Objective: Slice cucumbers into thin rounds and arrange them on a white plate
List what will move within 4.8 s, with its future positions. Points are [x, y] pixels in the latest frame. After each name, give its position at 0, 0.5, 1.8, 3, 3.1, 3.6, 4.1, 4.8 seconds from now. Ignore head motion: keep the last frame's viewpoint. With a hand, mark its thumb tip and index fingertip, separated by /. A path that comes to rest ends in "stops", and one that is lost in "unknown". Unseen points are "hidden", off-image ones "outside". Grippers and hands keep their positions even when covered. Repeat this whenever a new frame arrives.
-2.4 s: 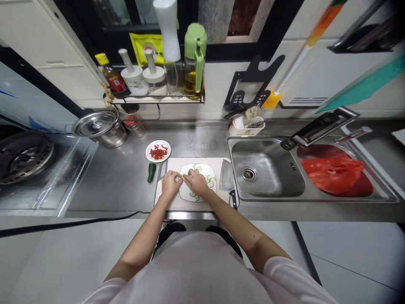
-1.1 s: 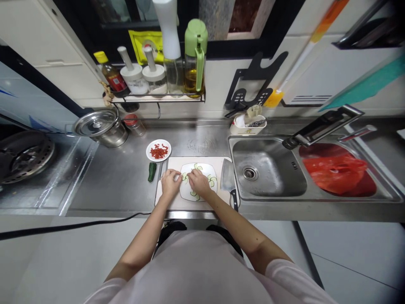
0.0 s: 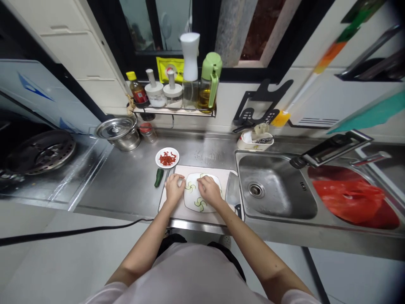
small red chili piece: hidden hidden hidden [178, 154] [183, 157] [200, 165] [203, 171] [203, 178]
left hand: [183, 181]/[184, 179] [180, 188]/[182, 187] [179, 191]/[182, 189] [176, 174]/[178, 174] [178, 169]/[179, 170] [198, 164]/[197, 166] [200, 171]/[199, 173] [201, 177]/[200, 177]
right hand: [200, 183]/[197, 181] [193, 164]/[191, 162] [170, 154]/[169, 155] [179, 154]/[178, 157] [185, 156]/[184, 159] [201, 165]/[200, 166] [205, 172]/[204, 173] [205, 179]/[205, 180]

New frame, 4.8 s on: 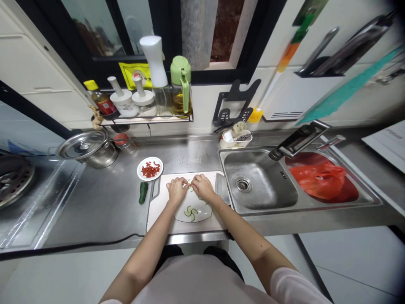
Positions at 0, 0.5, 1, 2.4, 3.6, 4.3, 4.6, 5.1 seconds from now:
small red chili piece: hidden hidden hidden hidden hidden [167, 173] [181, 178] [193, 189]
left hand: [188, 183]/[186, 184] [189, 184]/[187, 184] [188, 184]/[187, 185] [160, 180]/[159, 180] [148, 170]/[149, 172] [168, 171]/[168, 173] [182, 178]/[181, 182] [194, 189]/[192, 190]
right hand: [192, 185]/[192, 185] [192, 185]/[192, 185] [191, 184]/[192, 185] [208, 187]/[207, 189] [203, 195]/[203, 197] [187, 180]/[184, 180] [185, 180]/[183, 178] [196, 189]/[194, 191]

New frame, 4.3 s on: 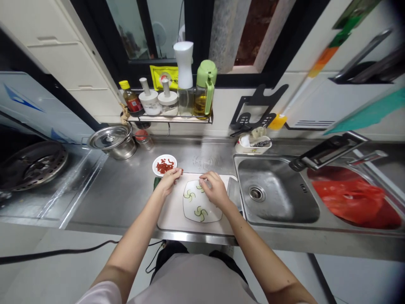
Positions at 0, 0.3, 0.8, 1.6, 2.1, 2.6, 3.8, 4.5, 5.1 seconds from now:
small red chili piece: [182, 171] [197, 178] [208, 190] [216, 194] [216, 198] stops
left hand: [183, 169]/[183, 172] [198, 178]/[195, 182] [209, 190]/[206, 191] [209, 190]/[208, 191] [212, 197]/[211, 198] stops
right hand: [202, 180]/[199, 180] [201, 179]/[198, 177] [210, 191]/[208, 192] [218, 195]/[216, 196] [218, 199]/[217, 200] [218, 199]/[217, 201] [219, 198]/[218, 198] [217, 197]/[215, 198] [219, 193]/[217, 195]

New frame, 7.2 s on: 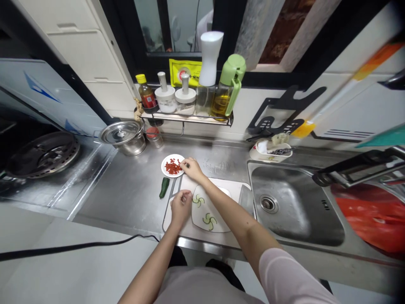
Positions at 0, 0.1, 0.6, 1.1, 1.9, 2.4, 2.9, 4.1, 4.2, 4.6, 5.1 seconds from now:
small red chili piece: [180, 165] [183, 168] [199, 198] [204, 206] [207, 217] stops
left hand: [190, 193]/[190, 193] [187, 189]/[187, 189] [197, 197]/[198, 199] [202, 208]/[202, 209] [205, 215]/[205, 217] [204, 218]/[205, 217] stops
right hand: [182, 164]/[180, 166] [184, 167]/[183, 169] [203, 198]/[201, 199] [208, 210]/[205, 210] [211, 217]/[210, 218] stops

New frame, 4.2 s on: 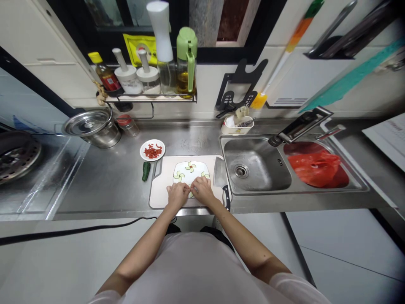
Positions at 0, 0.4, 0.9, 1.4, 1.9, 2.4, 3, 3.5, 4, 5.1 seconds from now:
left hand: [189, 189]/[189, 190] [187, 188]/[188, 189] [188, 188]/[188, 189] [187, 188]/[188, 189] [186, 184]/[187, 185] [182, 182]/[183, 183] [179, 182]/[179, 180] [174, 183]/[174, 180] [173, 184]/[174, 181] [172, 162]/[173, 165]
right hand: [192, 187]/[192, 188] [193, 186]/[193, 187] [192, 187]/[192, 188] [193, 185]/[193, 186] [194, 176]/[194, 177] [177, 147]/[177, 148] [160, 149]/[157, 150] [158, 150]/[157, 151] [160, 149]/[159, 150] [173, 163]/[175, 162]

